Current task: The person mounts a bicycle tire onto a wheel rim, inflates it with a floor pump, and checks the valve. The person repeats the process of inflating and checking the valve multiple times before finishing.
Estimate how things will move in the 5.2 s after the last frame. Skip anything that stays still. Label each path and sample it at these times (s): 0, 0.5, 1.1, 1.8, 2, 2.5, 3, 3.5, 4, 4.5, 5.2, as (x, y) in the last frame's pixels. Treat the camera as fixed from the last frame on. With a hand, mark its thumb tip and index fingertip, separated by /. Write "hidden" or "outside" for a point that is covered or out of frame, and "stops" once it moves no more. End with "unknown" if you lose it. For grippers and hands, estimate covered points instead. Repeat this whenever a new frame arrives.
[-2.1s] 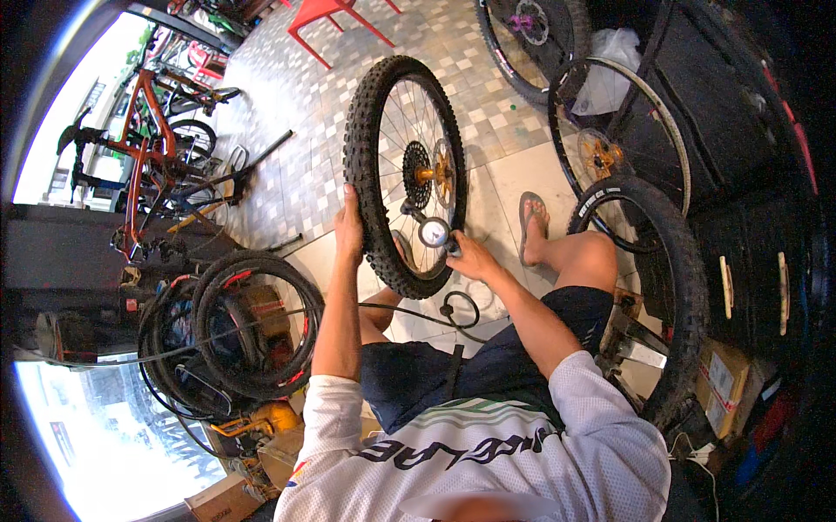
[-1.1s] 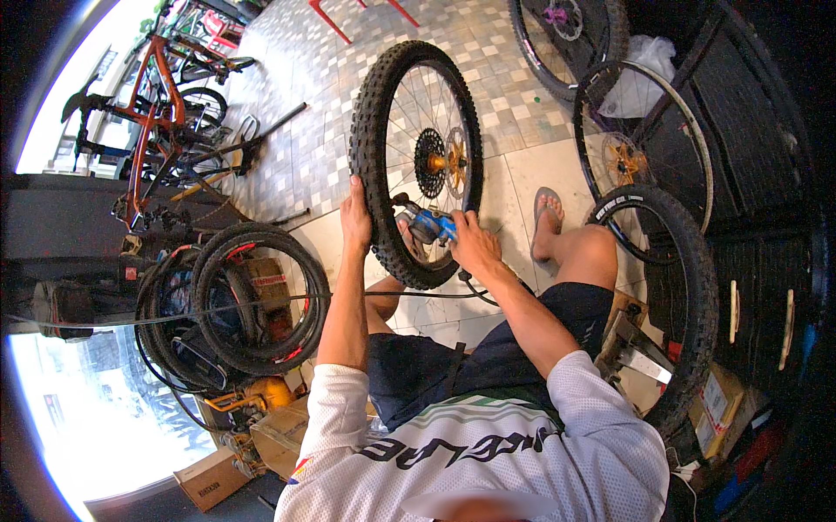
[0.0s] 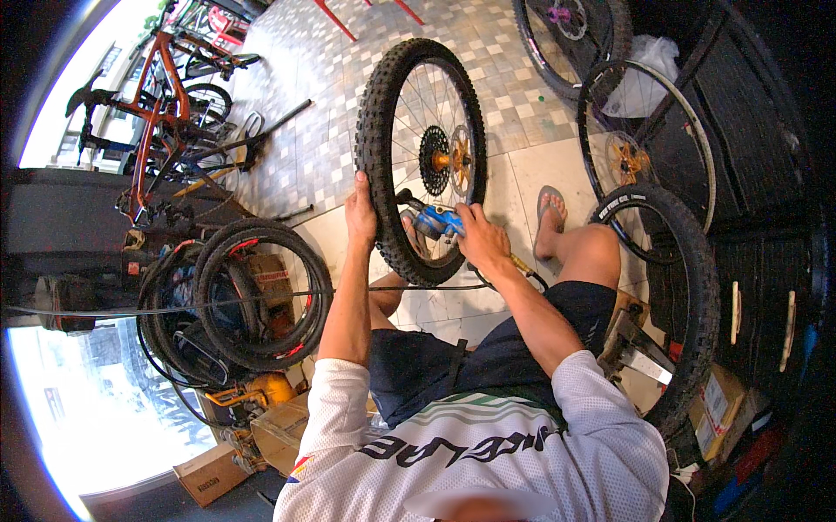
left hand: (356, 174)/(383, 197) (354, 175)/(379, 200) (356, 171)/(379, 198) (355, 168)/(379, 197) (354, 169)/(378, 196) (354, 167)/(378, 197) (354, 167)/(379, 198) (363, 164)/(361, 180) (395, 182)/(361, 178) (401, 179)/(365, 175) (402, 176)/(364, 169)

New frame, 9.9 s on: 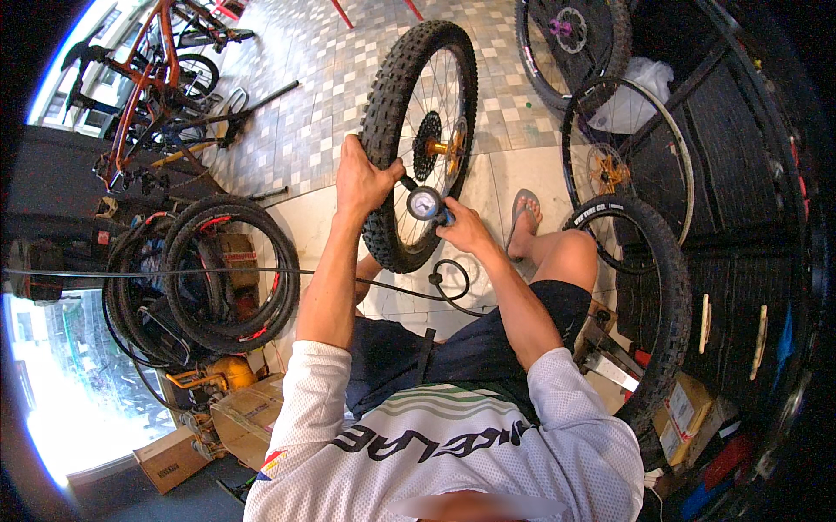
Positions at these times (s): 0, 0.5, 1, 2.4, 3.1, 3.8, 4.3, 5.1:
bicycle wheel with knobby tire and gold hub: (419, 146) (419, 146) (418, 146) (420, 143) (422, 138) (435, 137) (446, 133) (456, 140)
blue tire inflator with gauge and hose: (427, 205) (427, 206) (423, 205) (424, 207) (419, 211) (482, 248) stops
right hand: (436, 230)/(443, 200) (438, 228)/(440, 202) (436, 233)/(443, 201) (435, 232)/(441, 205) (432, 231)/(439, 204) (467, 263)/(484, 254) (520, 190)/(525, 189) unknown

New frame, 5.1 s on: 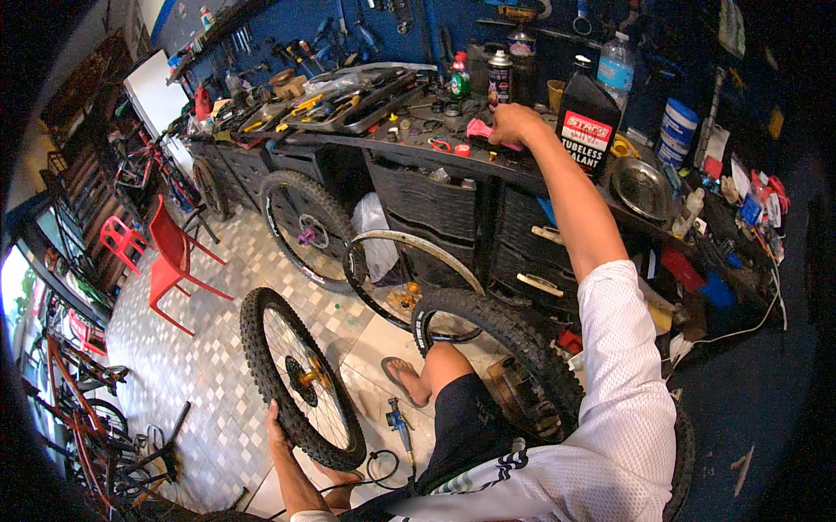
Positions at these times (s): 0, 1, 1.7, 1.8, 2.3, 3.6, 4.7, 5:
bicycle wheel with knobby tire and gold hub: (303, 378) (296, 385) (290, 388) (287, 391) (284, 388) (287, 391) stops
left hand: (269, 399)/(285, 400) (267, 412)/(284, 410) (273, 425)/(290, 418) (272, 429)/(289, 420) (274, 437)/(290, 425) (280, 447)/(294, 436) (283, 459)/(295, 447) (283, 457)/(295, 446)
right hand: (492, 144)/(499, 133) (511, 160)/(509, 149) (308, 369)/(303, 362) (304, 397)/(301, 394) (297, 416)/(297, 415) (292, 423)/(297, 430) (293, 430)/(302, 437) (292, 430)/(297, 438)

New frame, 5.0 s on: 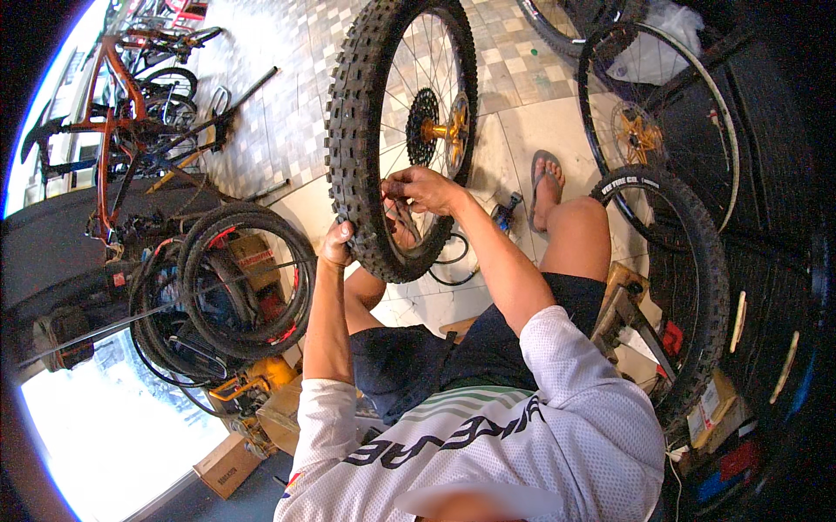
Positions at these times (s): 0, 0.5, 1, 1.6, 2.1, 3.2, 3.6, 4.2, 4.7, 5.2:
bicycle wheel with knobby tire and gold hub: (405, 133) (412, 127) (420, 140) (393, 159) (387, 166) (367, 166) (365, 168) (365, 168) (364, 170) (372, 169)
left hand: (344, 226)/(370, 202) (342, 221)/(361, 203) (365, 167)/(325, 140) (355, 160)/(316, 147) (349, 185)/(314, 179) (341, 226)/(312, 224) (341, 228)/(311, 227) (348, 225)/(316, 224) (351, 224)/(317, 221) (355, 223)/(319, 220)
right hand: (381, 189)/(381, 199) (387, 193)/(382, 196) (447, 146)/(461, 134) unknown

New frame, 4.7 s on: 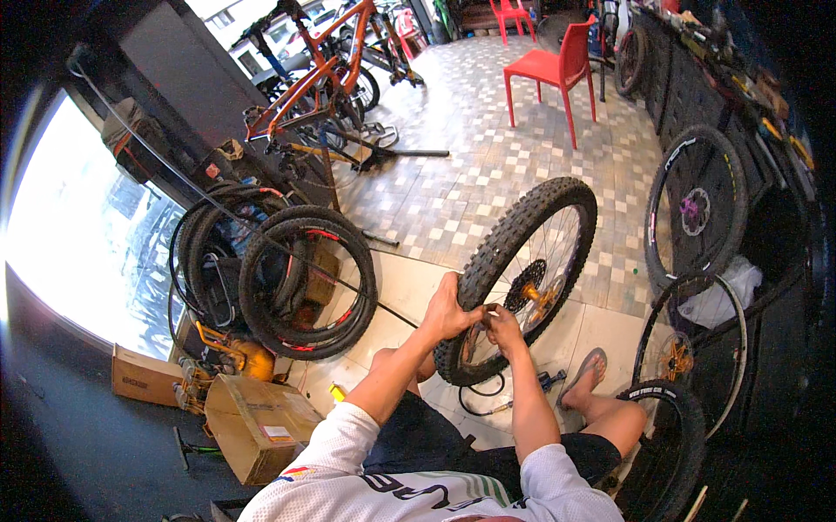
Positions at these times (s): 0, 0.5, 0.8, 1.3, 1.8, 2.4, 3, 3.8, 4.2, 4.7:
bicycle wheel with knobby tire and gold hub: (520, 281) (527, 284) (529, 285) (530, 285) (532, 286) (554, 288) (531, 280) (532, 264) (512, 256) (533, 262)
blue tire inflator with gauge and hose: (546, 381) (546, 381) (546, 381) (546, 381) (546, 381) (546, 381) (546, 381) (541, 384) (537, 399) (590, 328)
left hand: (482, 306)/(461, 285) (488, 308)/(465, 286) (492, 308)/(470, 286) (497, 307)/(479, 282) (500, 306)/(480, 281) (516, 305)/(494, 275) (503, 267)/(489, 244) (488, 258)/(480, 232) (464, 254)/(439, 214) (499, 266)/(483, 246)
right hand: (483, 314)/(480, 309) (487, 312)/(480, 308) (486, 317)/(479, 313) (490, 317)/(489, 313) (495, 319)/(493, 314) (516, 313)/(517, 303) unknown

